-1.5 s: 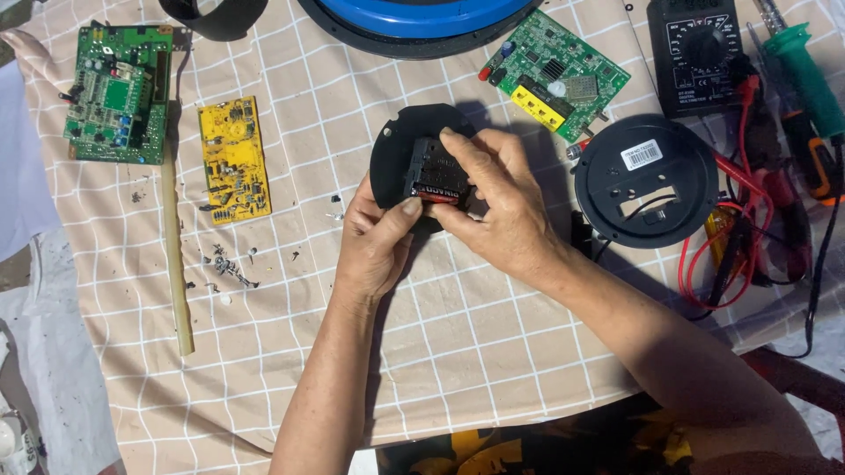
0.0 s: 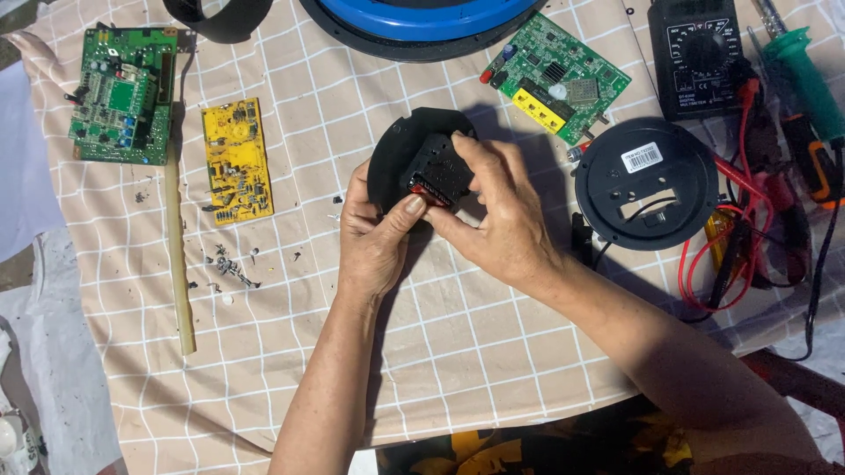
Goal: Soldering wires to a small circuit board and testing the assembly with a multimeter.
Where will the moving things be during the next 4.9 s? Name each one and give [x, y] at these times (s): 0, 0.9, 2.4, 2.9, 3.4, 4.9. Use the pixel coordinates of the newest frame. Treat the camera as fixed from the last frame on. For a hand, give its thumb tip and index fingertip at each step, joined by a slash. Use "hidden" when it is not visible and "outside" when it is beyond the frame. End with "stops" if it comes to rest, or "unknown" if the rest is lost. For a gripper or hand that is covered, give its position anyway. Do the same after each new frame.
black plastic disc with white square centre: [417, 161] [417, 178] [459, 164] [455, 168] [458, 170] [466, 183]
black clock movement with red battery: [440, 172] [427, 183] [457, 171] [450, 175] [454, 174] [462, 177]
round black cover with barcode sticker: [647, 183] [647, 183] [647, 183] [647, 183] [647, 183] [648, 55]
left hand: [421, 194]/[395, 153] [389, 172]/[386, 167] [385, 184]/[367, 170] unknown
right hand: [430, 209]/[455, 132] [453, 177]/[490, 109] [464, 160]/[472, 112] [454, 161]/[467, 118] [459, 161]/[468, 121] [466, 166]/[471, 148]

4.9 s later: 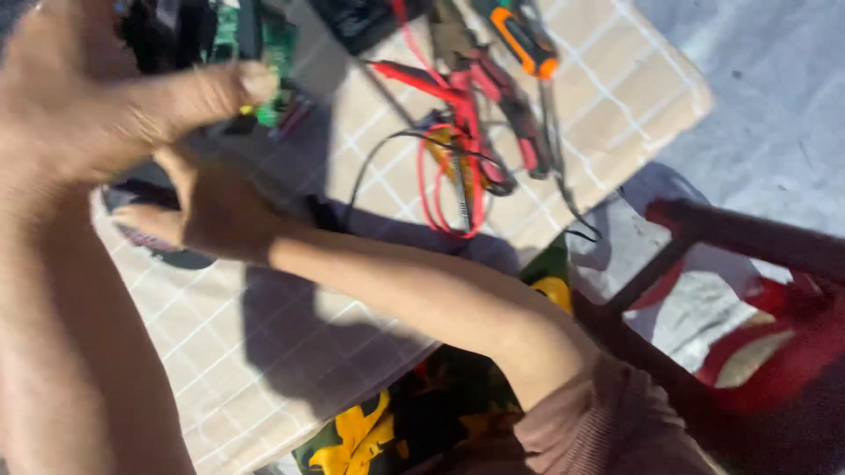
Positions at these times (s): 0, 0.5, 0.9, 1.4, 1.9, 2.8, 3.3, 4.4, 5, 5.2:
black plastic disc with white square centre: [156, 222] [195, 255] [156, 214] [163, 216] [156, 223] [160, 215] [159, 222] [152, 219] [157, 217] [148, 220]
black clock movement with red battery: [145, 219] [149, 221] [153, 223] [158, 220] [157, 222] [162, 217] [163, 224] [156, 220] [161, 219] [153, 222]
round black cover with barcode sticker: [185, 33] [284, 56] [372, 95] [365, 102] stops
left hand: [264, 82]/outside [319, 146]/outside [404, 171]/[337, 29] [37, 218]/outside outside outside outside [10, 356]/outside outside outside
right hand: [128, 212]/[150, 184] [133, 215]/[155, 172] [123, 215]/[141, 154] [124, 213]/[143, 163] [132, 213]/[147, 160] [150, 205]/[147, 154] [151, 208]/[144, 158] [141, 213]/[147, 159] [145, 210]/[153, 159] [134, 214]/[141, 161]

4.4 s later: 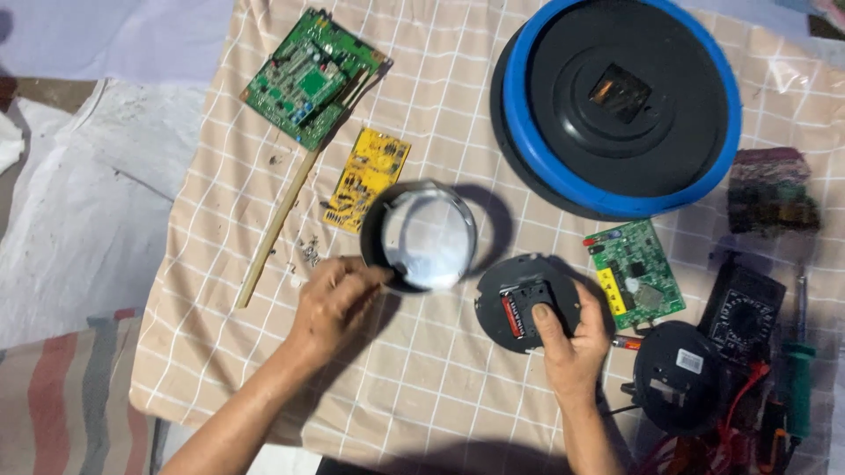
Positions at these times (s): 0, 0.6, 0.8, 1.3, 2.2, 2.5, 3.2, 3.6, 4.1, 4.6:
black plastic disc with white square centre: [527, 303] [526, 302] [526, 303] [526, 301] [538, 344] [514, 360] [507, 330] [487, 323] [494, 339] [483, 343]
black clock movement with red battery: [529, 307] [528, 306] [529, 308] [530, 305] [554, 352] [529, 366] [522, 330] [500, 339] [569, 334] [558, 312]
black plastic ring housing with clear lens: [420, 237] [428, 85] [430, 84] [426, 121] stops
left hand: [383, 287]/[385, 271] [409, 122]/[407, 105] [415, 123]/[412, 110] [461, 244]/[454, 213] [458, 336]/[520, 333] [476, 303]/[536, 375] [471, 287]/[532, 314] [454, 281]/[513, 304] [444, 286]/[522, 327] [418, 287]/[511, 328]
right hand: [542, 308]/[563, 277] [541, 305]/[562, 277] [540, 306]/[560, 274] [543, 300]/[566, 275] [564, 347]/[557, 293] [533, 360]/[535, 306] [518, 350]/[522, 305] [478, 349]/[518, 311] [544, 341]/[596, 317] [536, 313]/[572, 293]

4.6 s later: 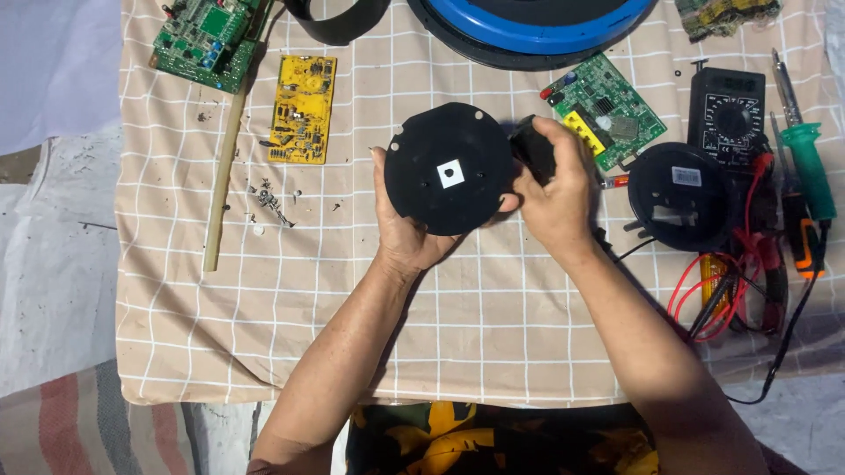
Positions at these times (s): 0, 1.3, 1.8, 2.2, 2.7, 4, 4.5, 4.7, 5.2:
black plastic disc with white square centre: [450, 172] [476, 187] [480, 183] [484, 190] [504, 185] [553, 116] [430, 103] stops
black clock movement with red battery: [533, 149] [526, 141] [532, 134] [521, 132] hidden [510, 160] [510, 160] [510, 160] [527, 154]
left hand: [361, 129]/[473, 140] [479, 188]/[474, 185] [486, 185]/[482, 176] [491, 191]/[486, 179] [489, 185]/[496, 181] [536, 229]/[530, 228] [537, 237]/[524, 241] [506, 205]/[504, 208] [456, 169]/[461, 171]
right hand: [513, 162]/[541, 119] [505, 172]/[521, 144] [505, 174]/[516, 153] [506, 182]/[518, 154] [514, 167]/[519, 143] [567, 115]/[563, 107] [448, 91]/[462, 60] [509, 125]/[529, 83] [535, 151]/[557, 108]

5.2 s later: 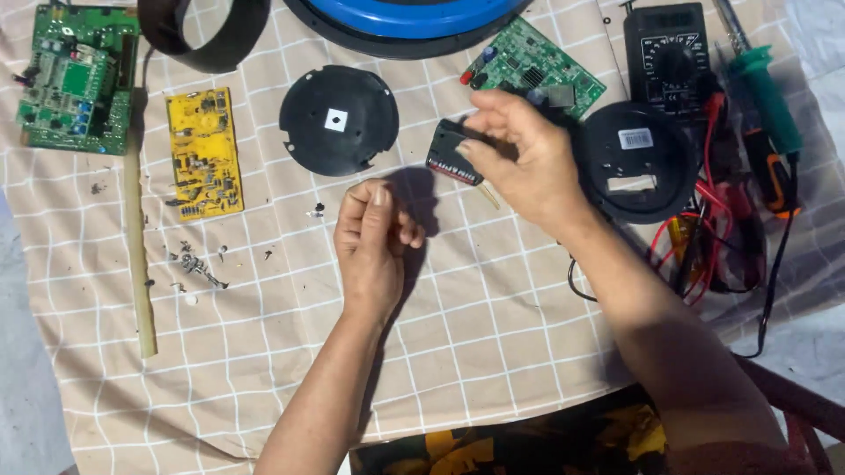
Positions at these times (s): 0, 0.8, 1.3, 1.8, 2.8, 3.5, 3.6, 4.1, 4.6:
black clock movement with red battery: [457, 152] [424, 177] [434, 190] [430, 198] [428, 197] [429, 194] [429, 193] [419, 191] [423, 191]
left hand: [380, 190]/[388, 189] [428, 210]/[406, 152] [460, 230]/[415, 154] [460, 227]/[415, 163] [457, 226]/[406, 172] [452, 225]/[401, 174] [455, 226]/[403, 175] [446, 219]/[399, 175] [449, 226]/[401, 174]
right hand: [465, 146]/[476, 94] [434, 188]/[433, 137] [454, 206]/[436, 144] [453, 211]/[428, 161] [453, 212]/[425, 146] [459, 201]/[431, 146] [456, 200]/[427, 147] [447, 207]/[427, 168] [443, 215]/[427, 171]

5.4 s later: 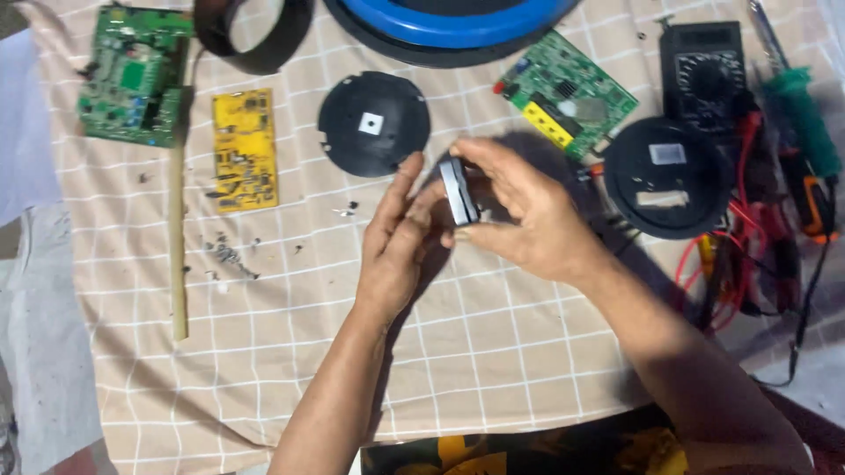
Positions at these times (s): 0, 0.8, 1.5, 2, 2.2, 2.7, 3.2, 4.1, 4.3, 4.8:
black clock movement with red battery: [458, 191] [455, 216] [462, 220] [458, 217] [459, 215] [457, 218] [453, 213] stops
left hand: [424, 214]/[417, 162] [479, 244]/[440, 172] [484, 244]/[457, 177] [483, 242]/[461, 177] [482, 241]/[461, 176] [481, 243]/[462, 179] [461, 243]/[424, 179] [430, 229]/[447, 175] [437, 223]/[448, 178] [442, 222]/[446, 178]
right hand: [454, 241]/[461, 145] [472, 225]/[451, 176] [479, 223]/[452, 180] [483, 227]/[457, 187] [484, 226]/[463, 185] [481, 225]/[464, 179] [479, 210]/[458, 165] [455, 270]/[454, 171] [455, 262]/[451, 173] [461, 256]/[451, 177]

